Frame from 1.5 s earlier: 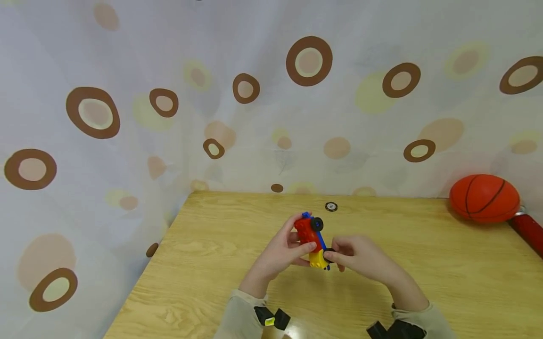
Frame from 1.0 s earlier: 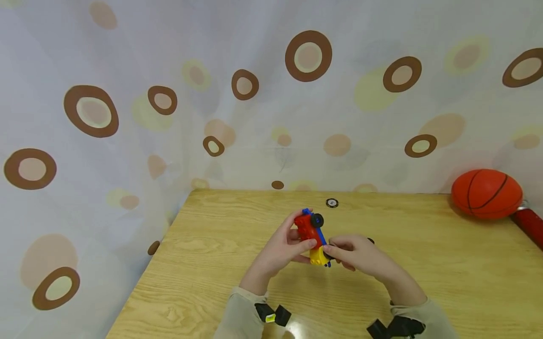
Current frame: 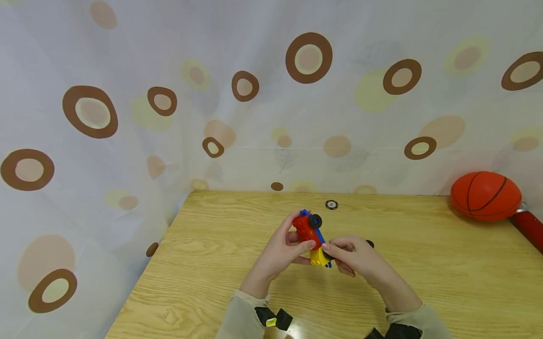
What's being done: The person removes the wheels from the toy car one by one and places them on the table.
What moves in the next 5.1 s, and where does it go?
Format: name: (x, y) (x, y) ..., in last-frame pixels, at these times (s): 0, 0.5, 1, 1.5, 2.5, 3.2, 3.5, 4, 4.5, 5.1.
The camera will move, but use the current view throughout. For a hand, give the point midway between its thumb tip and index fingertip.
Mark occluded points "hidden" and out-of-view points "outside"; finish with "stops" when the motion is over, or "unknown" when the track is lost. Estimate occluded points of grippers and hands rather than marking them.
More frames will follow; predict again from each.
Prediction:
red, yellow and blue toy car: (311, 239) (305, 235) (306, 235) (304, 234) stops
black toy wheel: (328, 252) (340, 242) (347, 236) (358, 234) (376, 231) (388, 230) (390, 231) (395, 236) (398, 238) (396, 243)
black toy wheel: (315, 221) (307, 218) stops
left hand: (317, 224) (312, 219) (310, 220) (307, 220) stops
right hand: (333, 251) (344, 242) (350, 237) (361, 237) (383, 233) (394, 231) (397, 230) (399, 233) (400, 234) (401, 241)

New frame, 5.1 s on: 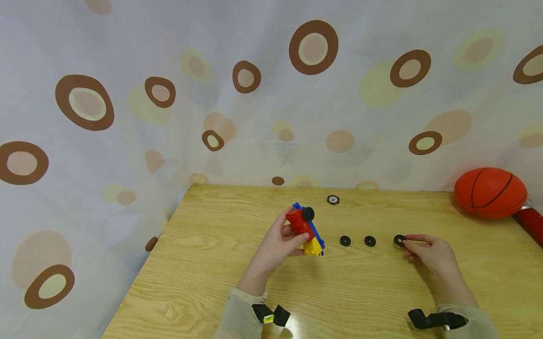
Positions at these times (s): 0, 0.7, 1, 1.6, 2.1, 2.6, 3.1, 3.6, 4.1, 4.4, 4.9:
red, yellow and blue toy car: (305, 230) (305, 230) (305, 230) (304, 230) (305, 229) (306, 231) (314, 239) (317, 241) (319, 242) stops
black toy wheel: (308, 214) (308, 214) (308, 214) (307, 214) (309, 213) (311, 211) (324, 224) (328, 226) (331, 227) stops
left hand: (308, 217) (308, 217) (308, 218) (306, 217) (310, 219) (312, 218) (319, 226) (321, 226) (325, 227) stops
right hand: (404, 238) (404, 239) (403, 240) (405, 239) (400, 226) (380, 222) (362, 226) (342, 221) (333, 223) (335, 223) (335, 231)

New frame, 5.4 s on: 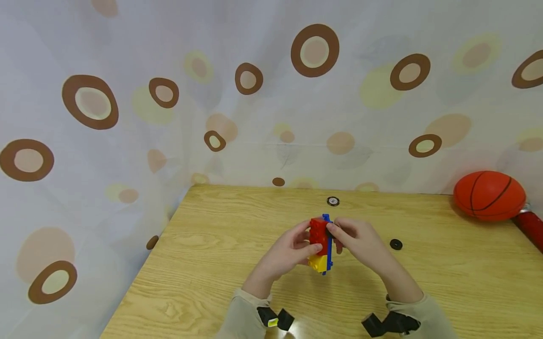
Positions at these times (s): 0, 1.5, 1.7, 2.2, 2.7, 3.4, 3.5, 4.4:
red, yellow and blue toy car: (320, 245) (317, 243) (316, 242) (313, 242) (312, 241) (313, 240) (312, 240) (308, 237)
black toy wheel: (332, 230) (336, 232) (340, 228) (357, 224) (381, 218) (404, 225) (407, 224) (422, 232)
left hand: (327, 230) (324, 228) (322, 228) (319, 229) (320, 228) (320, 227) (320, 226) (315, 223)
right hand: (332, 232) (336, 229) (341, 227) (358, 223) (380, 220) (406, 225) (409, 225) (424, 229)

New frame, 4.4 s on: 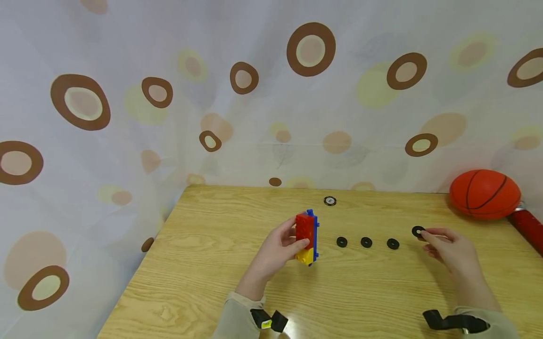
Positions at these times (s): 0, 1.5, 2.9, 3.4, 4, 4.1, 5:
red, yellow and blue toy car: (305, 238) (302, 238) (299, 237) (306, 243) (316, 251) (316, 251) (318, 257)
black toy wheel: (418, 232) (419, 246) hidden hidden (418, 247) stops
left hand: (312, 224) (310, 225) (302, 229) (309, 235) (318, 242) (319, 243) (322, 251)
right hand: (421, 229) (425, 241) (392, 219) (370, 222) (347, 226) (345, 227) (335, 245)

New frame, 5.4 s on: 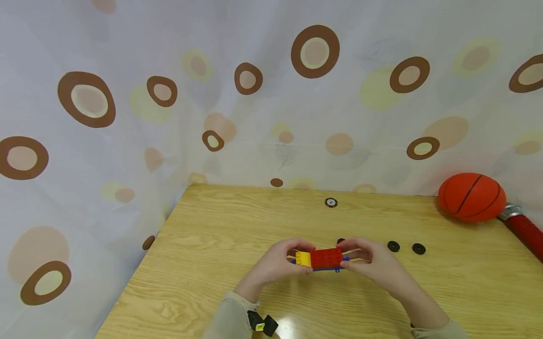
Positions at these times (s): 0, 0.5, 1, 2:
red, yellow and blue toy car: (322, 259) (324, 272) (324, 276) (324, 278)
left hand: (319, 255) (319, 268) stops
right hand: (341, 250) (342, 265) (342, 271) (342, 273)

